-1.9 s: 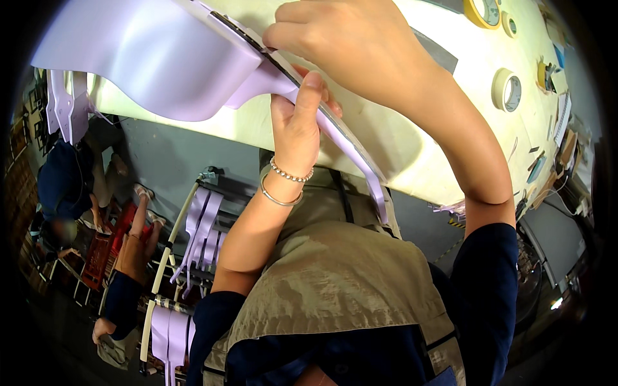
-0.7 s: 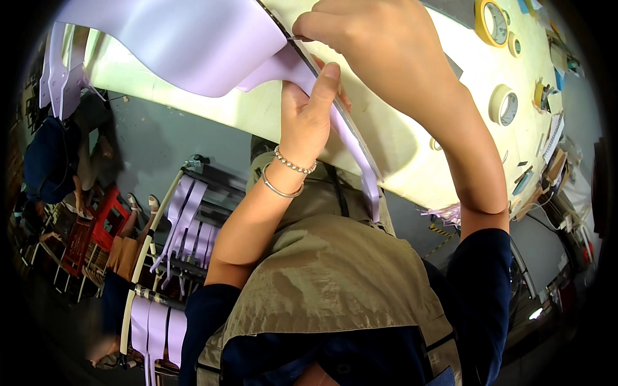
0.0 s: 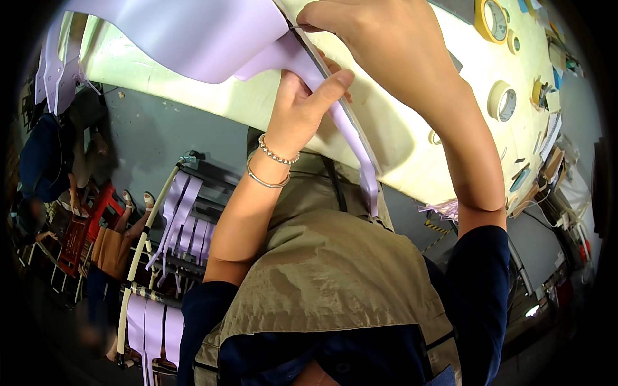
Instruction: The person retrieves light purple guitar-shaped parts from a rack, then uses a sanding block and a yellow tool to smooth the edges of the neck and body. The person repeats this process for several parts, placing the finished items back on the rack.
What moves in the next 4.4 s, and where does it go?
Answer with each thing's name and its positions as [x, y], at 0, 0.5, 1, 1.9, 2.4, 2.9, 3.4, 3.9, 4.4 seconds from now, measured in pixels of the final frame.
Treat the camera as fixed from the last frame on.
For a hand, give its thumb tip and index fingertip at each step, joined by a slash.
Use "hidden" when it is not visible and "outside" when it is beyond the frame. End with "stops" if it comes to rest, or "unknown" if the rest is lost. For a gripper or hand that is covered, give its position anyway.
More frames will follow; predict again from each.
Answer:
yellow-handled scraper blade: [299, 27] [317, 47] [326, 68] [338, 84] [357, 117] [362, 127] [353, 115] [358, 124] [367, 139]
left hand: [346, 75]/[335, 71] [262, 50]/[330, 58] [267, 48]/[329, 51] [255, 47]/[313, 47] [325, 49]/[325, 64] [325, 49]/[324, 63] stops
right hand: [339, 43]/[347, 41] [344, 54]/[355, 54] [353, 69]/[343, 67] [366, 91]/[350, 84] [379, 122]/[366, 115] [380, 129]/[371, 123] [377, 118]/[364, 115] [379, 123]/[367, 119] [383, 135]/[372, 128]

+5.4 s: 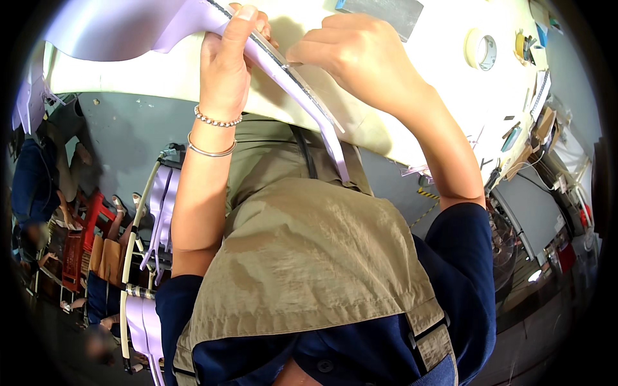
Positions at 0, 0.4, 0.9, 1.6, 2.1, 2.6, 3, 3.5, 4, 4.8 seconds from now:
light purple ukulele: [154, 23] [154, 23] [156, 23] [150, 11] [150, 8] [156, 8] [157, 10] [157, 9] [159, 5] [190, 61]
yellow-handled scraper blade: [292, 65] [289, 63] [321, 101] [351, 101] [339, 21] stops
gray sanding block with blue edge: [386, 12] [386, 12] [386, 12] [386, 12] outside [362, 107] [358, 108] [308, 33] [324, 50] [416, 25]
left hand: [246, 6]/[254, 20] [244, 6]/[255, 22] [241, 6]/[251, 18] [265, 32]/[260, 19] [303, 135]/[299, 105] unknown
right hand: [322, 65]/[306, 61] [320, 63]/[303, 60] [345, 102]/[331, 97] [325, 111]/[320, 83] [361, 19]/outside [343, 129]/[361, 85] [335, 121]/[356, 80] [284, 59]/[299, 3] [295, 65]/[312, 12] [319, 226]/[314, 176]

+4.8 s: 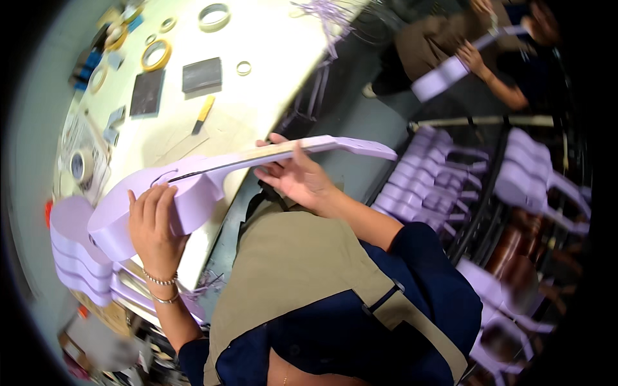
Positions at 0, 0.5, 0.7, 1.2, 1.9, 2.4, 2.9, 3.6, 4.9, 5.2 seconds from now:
light purple ukulele: [193, 191] [397, 236] [390, 225] [365, 242] [376, 238] [378, 236] [380, 236] [380, 236] hidden hidden
light purple ukulele: hidden [357, 264] [357, 264] [357, 264] [357, 264] [357, 264] [357, 264] [358, 266] [224, 232] [212, 238]
left hand: [179, 217]/[174, 188] [371, 239]/[411, 234] [359, 230]/[392, 215] [304, 232]/[311, 207] [301, 261]/[305, 240] [302, 263]/[303, 247] [295, 263]/[298, 248] [301, 259]/[303, 245] [155, 329]/[157, 318] [182, 328]/[168, 316]
right hand: [299, 146]/[273, 143] [470, 321]/[465, 306] [418, 291]/[423, 282] [368, 255]/[373, 257] [395, 254]/[396, 257] [397, 247]/[399, 250] [367, 277]/[364, 277] [368, 275]/[368, 278] [319, 154]/[286, 155] [254, 126]/[234, 146]

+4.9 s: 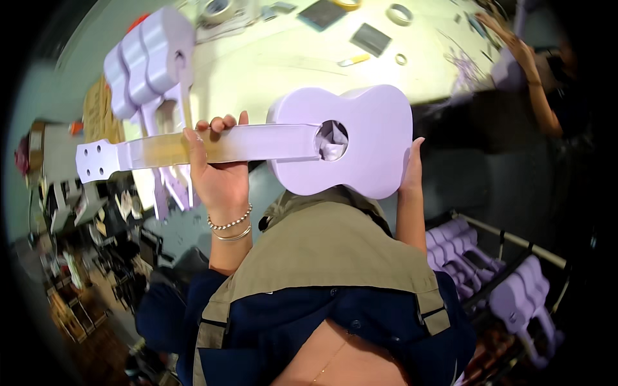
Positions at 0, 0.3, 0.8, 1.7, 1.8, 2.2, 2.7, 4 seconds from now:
light purple ukulele: [304, 141] [283, 141] [278, 139] [256, 136] [258, 134] [267, 137] [268, 137] [270, 165]
left hand: [185, 132]/[202, 125] [214, 158]/[205, 142] [224, 152]/[210, 142] [189, 162]/[187, 143] [191, 159]/[189, 139] [205, 157]/[196, 143] [241, 164]/[193, 148] [234, 209]/[236, 199]
right hand: [422, 139]/[392, 128] [390, 90]/[358, 95] [374, 66]/[344, 79] [358, 57]/[330, 74] [358, 59]/[330, 75] [352, 62]/[327, 74] [330, 81]/[322, 68] [341, 100]/[294, 84]

